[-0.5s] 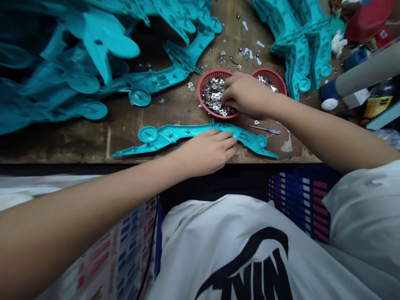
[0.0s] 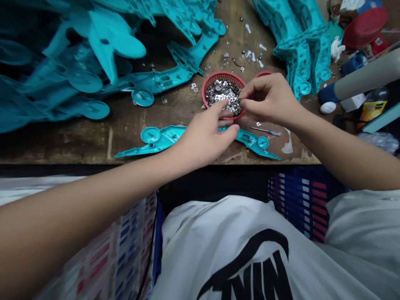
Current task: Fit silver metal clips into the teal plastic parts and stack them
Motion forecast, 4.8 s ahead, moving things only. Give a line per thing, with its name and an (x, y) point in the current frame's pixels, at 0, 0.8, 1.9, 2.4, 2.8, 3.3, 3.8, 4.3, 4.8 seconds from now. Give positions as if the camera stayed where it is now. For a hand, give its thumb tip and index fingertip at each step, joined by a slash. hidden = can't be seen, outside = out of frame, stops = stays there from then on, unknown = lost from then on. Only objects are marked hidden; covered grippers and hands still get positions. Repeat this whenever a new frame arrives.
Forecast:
long teal plastic part: (203, 133) (203, 133) (214, 134) (208, 137) (206, 136) (206, 137) (203, 137) (209, 139) (209, 138)
thin metal hand tool: (266, 131) hidden hidden (257, 128) (244, 136) (241, 141) (239, 141) (255, 130) (256, 125)
small silver metal clip: (239, 101) (244, 127) (238, 136) hidden hidden hidden hidden hidden hidden
left hand: (237, 127)/(243, 104) (234, 149)/(237, 147) (218, 157)/(233, 156) (223, 153)/(231, 144) (218, 155)/(230, 141) (219, 157)/(236, 143) (219, 155)/(233, 146) (221, 151)/(231, 141) (220, 153)/(235, 147)
right hand: (232, 103)/(236, 106) (247, 132)/(237, 133) (239, 134)/(234, 137) (262, 127)/(262, 128) (251, 138)/(249, 138) (245, 143)/(245, 146) (248, 140)/(245, 147) (253, 133)/(250, 134) (251, 132)/(238, 127)

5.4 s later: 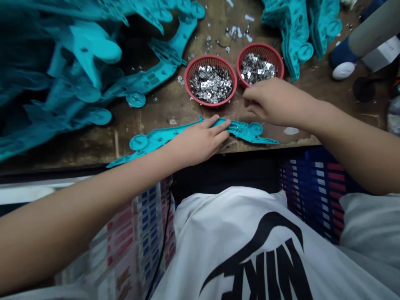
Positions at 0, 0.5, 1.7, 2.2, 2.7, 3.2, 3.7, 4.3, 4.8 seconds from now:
long teal plastic part: (197, 127) (196, 130) outside outside outside stops
long teal plastic part: hidden hidden hidden hidden hidden outside outside outside (215, 136)
left hand: (219, 142)/(224, 139) (218, 145)/(223, 140) (208, 119)/(216, 101) (205, 125)/(209, 117) (207, 127)/(212, 117) (206, 126)/(212, 113) (205, 125)/(213, 112) (241, 151)/(246, 148) (217, 147)/(232, 143)
right hand: (249, 107)/(241, 108) (234, 140)/(233, 127) outside outside outside (171, 4)/outside outside (282, 76)/(278, 11) (260, 121)/(257, 117)

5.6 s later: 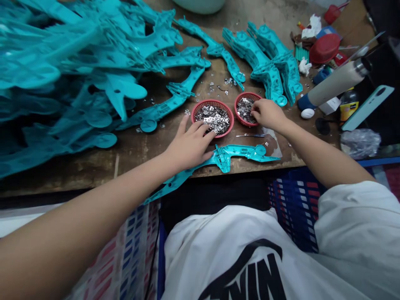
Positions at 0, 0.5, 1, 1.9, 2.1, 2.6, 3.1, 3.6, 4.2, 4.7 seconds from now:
small silver metal clip: hidden hidden hidden hidden hidden hidden (204, 122) (215, 132) (228, 152) (229, 155)
left hand: (210, 148)/(215, 137) (211, 146)/(215, 135) (210, 146)/(217, 133) (215, 145)/(218, 133) (213, 143)/(213, 133) (213, 142)/(218, 133) (203, 120)/(205, 120) (213, 133)/(207, 130) (225, 154)/(223, 150) (227, 156)/(223, 150)
right hand: (252, 113)/(249, 114) (254, 104)/(251, 104) (257, 108)/(252, 102) (239, 147)/(237, 150) (239, 147)/(237, 150) (239, 148)/(237, 151) (236, 158)/(230, 148) (231, 143)/(223, 139) (225, 156)/(225, 154) (226, 159)/(223, 153)

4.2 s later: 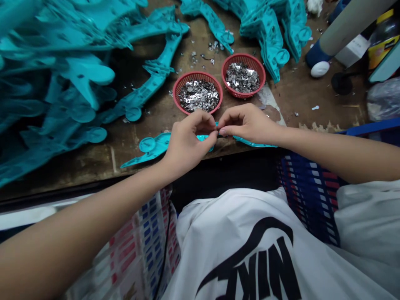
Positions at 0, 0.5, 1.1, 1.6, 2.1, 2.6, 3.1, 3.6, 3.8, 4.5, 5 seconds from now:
long teal plastic part: (208, 137) (208, 137) (203, 132) (204, 132) (199, 136) (194, 138) (191, 140) (191, 142) (190, 140) (196, 138) (196, 138)
thin metal hand tool: hidden hidden hidden hidden (239, 110) (229, 132) (230, 133) (231, 132) (230, 132) (237, 109) (235, 113)
small silver metal clip: (217, 130) (220, 133) (228, 127) (228, 127) hidden hidden hidden hidden hidden hidden hidden
left hand: (215, 133)/(211, 129) (217, 135)/(212, 129) (218, 151)/(227, 134) (216, 151)/(226, 133) (215, 146)/(221, 139) (215, 148)/(224, 139) (215, 152)/(228, 137) (212, 150)/(228, 135) (213, 148)/(226, 136) (214, 154)/(225, 134) (214, 154)/(227, 134)
right hand: (214, 135)/(216, 133) (216, 138)/(213, 132) (230, 125)/(226, 129) (230, 126)/(225, 129) (240, 111)/(246, 115) (236, 132)/(234, 134) (235, 132)/(233, 136) (235, 132)/(235, 137) (235, 133)/(234, 137) (231, 114)/(225, 115) (228, 118)/(225, 117)

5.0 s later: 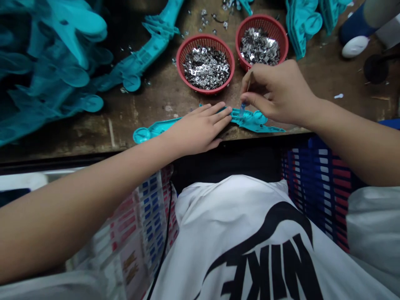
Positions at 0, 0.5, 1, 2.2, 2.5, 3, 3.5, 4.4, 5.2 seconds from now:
long teal plastic part: (200, 117) (200, 117) (201, 116) (202, 116) (202, 117) (204, 121) outside outside outside
thin metal hand tool: (246, 92) (247, 92) (248, 85) (236, 99) (245, 94) (261, 86) stops
left hand: (217, 138)/(234, 118) (217, 136)/(234, 118) (217, 136)/(232, 117) (215, 137)/(231, 118) (219, 137)/(232, 122) (223, 138)/(234, 124) (244, 152)/(253, 143) (225, 153)/(220, 153) (222, 143)/(220, 143)
right hand: (238, 97)/(234, 96) (239, 97)/(235, 98) (240, 92)/(237, 93) (230, 98)/(229, 100) (256, 95)/(249, 94) (238, 134)/(234, 113) (288, 15)/(295, 5) outside outside

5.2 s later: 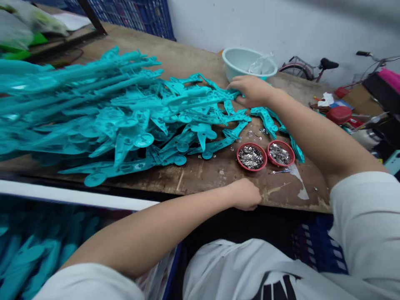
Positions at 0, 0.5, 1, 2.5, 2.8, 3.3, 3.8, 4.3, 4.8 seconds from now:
long teal plastic part: (194, 97) (240, 61) (276, 160) (252, 185) (252, 185) (252, 185) (252, 185) (249, 184) (256, 188)
small silver metal clip: hidden hidden hidden hidden hidden hidden (249, 157) (251, 157) (265, 184)
left hand: (252, 204)/(249, 204) (269, 194)/(273, 172) (289, 187)/(266, 191) (249, 178)/(250, 171) (247, 173)/(245, 167) (245, 167)/(246, 164) (252, 160)/(248, 156) (262, 159)/(252, 154) (272, 188)/(262, 175)
right hand: (236, 99)/(225, 95) (266, 125)/(258, 125) (285, 231)/(271, 217) (272, 171)/(266, 171) (271, 178)/(269, 179) (274, 182)/(268, 184) (273, 184)/(269, 184) (266, 181)/(262, 181) (262, 185)/(257, 182)

